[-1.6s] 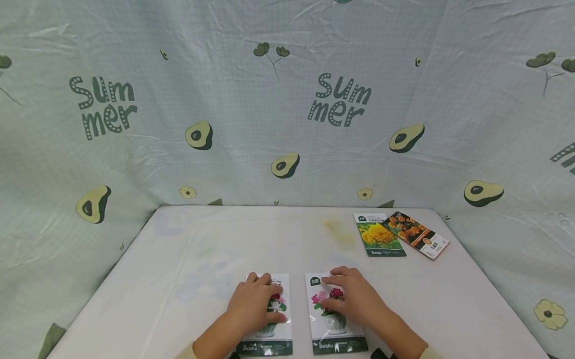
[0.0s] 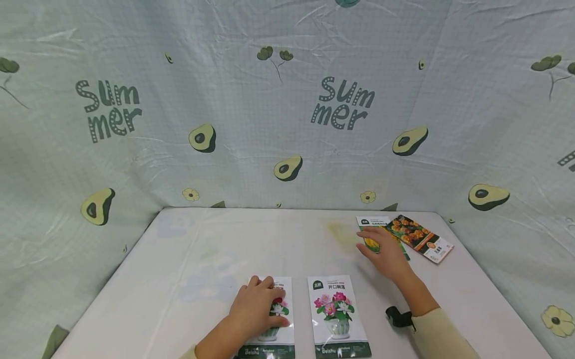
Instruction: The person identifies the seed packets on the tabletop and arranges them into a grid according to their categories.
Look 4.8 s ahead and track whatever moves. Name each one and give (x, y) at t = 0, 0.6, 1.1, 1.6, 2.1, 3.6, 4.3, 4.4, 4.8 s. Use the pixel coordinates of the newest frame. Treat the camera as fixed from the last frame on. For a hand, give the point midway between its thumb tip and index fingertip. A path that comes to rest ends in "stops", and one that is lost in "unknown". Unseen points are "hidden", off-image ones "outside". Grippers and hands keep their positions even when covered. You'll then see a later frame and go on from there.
yellow sunflower seed packet: (383, 237) (383, 237) (383, 237) (383, 238) (383, 237) (377, 237) (370, 238) stops
right hand: (354, 241) (364, 230) (370, 226) (371, 225) (365, 225) (354, 225) (349, 227) stops

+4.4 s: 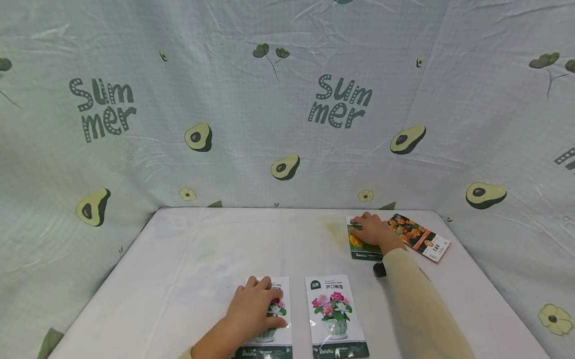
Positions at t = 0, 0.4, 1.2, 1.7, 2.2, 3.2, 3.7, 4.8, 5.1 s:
yellow sunflower seed packet: (367, 237) (366, 238) (363, 239) (361, 239) (357, 238) (350, 239) (345, 239) (336, 239) (333, 239)
right hand: (347, 226) (346, 226) (342, 228) (343, 230) (339, 230) (331, 231) (327, 231) (317, 232) (315, 232)

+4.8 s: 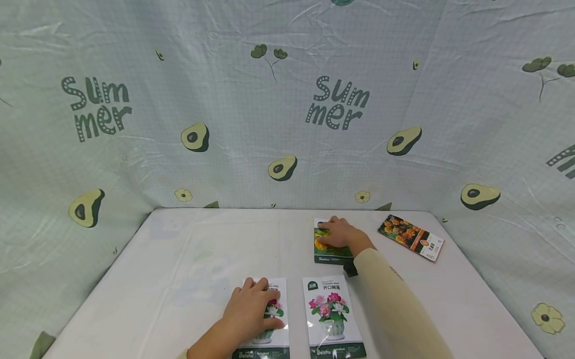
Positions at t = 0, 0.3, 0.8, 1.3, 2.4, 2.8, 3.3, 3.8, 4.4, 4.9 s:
yellow sunflower seed packet: (333, 240) (330, 240) (327, 241) (323, 242) (313, 242) (311, 242) (306, 242) (303, 243) (300, 244) (296, 244)
right hand: (314, 233) (312, 233) (309, 233) (305, 234) (295, 235) (292, 235) (288, 236) (285, 236) (281, 237) (278, 237)

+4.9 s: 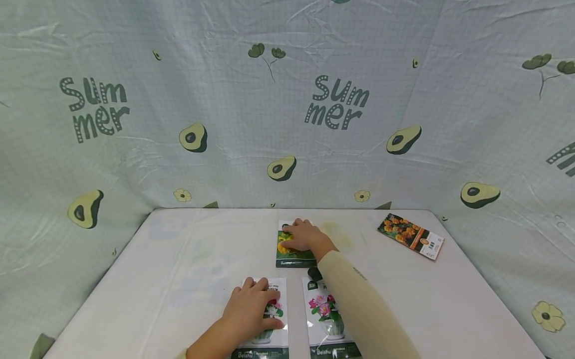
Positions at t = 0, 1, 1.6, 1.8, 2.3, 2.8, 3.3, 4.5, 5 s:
yellow sunflower seed packet: (296, 243) (289, 244) (284, 244) (284, 244) (281, 244) (278, 244) (274, 246) (267, 246) (266, 247)
right hand: (278, 237) (271, 237) (268, 237) (267, 237) (264, 237) (261, 238) (257, 239) (250, 240) (250, 240)

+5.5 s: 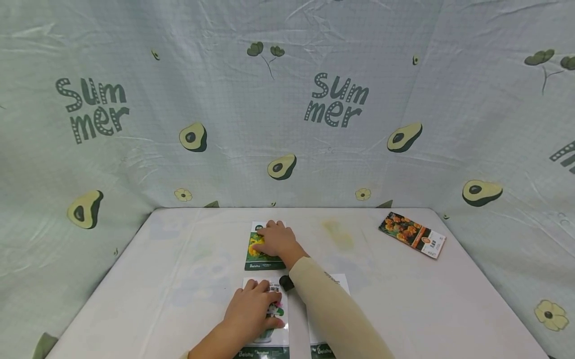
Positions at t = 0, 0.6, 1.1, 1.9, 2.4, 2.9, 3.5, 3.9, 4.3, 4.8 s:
right hand: (251, 239) (255, 232) (264, 227) (301, 230) (329, 235) (362, 231) (381, 227) (386, 223) stops

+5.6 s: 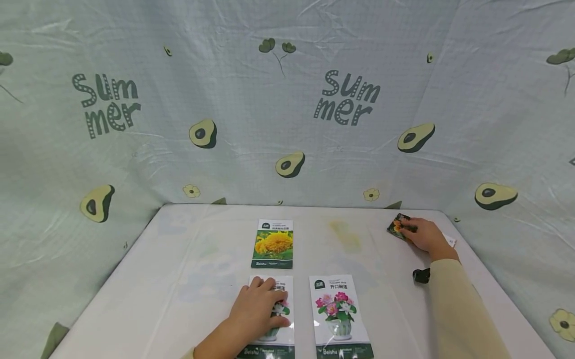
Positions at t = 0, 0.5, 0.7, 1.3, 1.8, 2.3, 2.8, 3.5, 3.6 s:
orange marigold seed packet: (421, 236) (420, 236) (420, 237) (418, 239) (415, 240) (413, 241) stops
right hand: (397, 226) (396, 228) (396, 227) (394, 229) (393, 231) (390, 230) stops

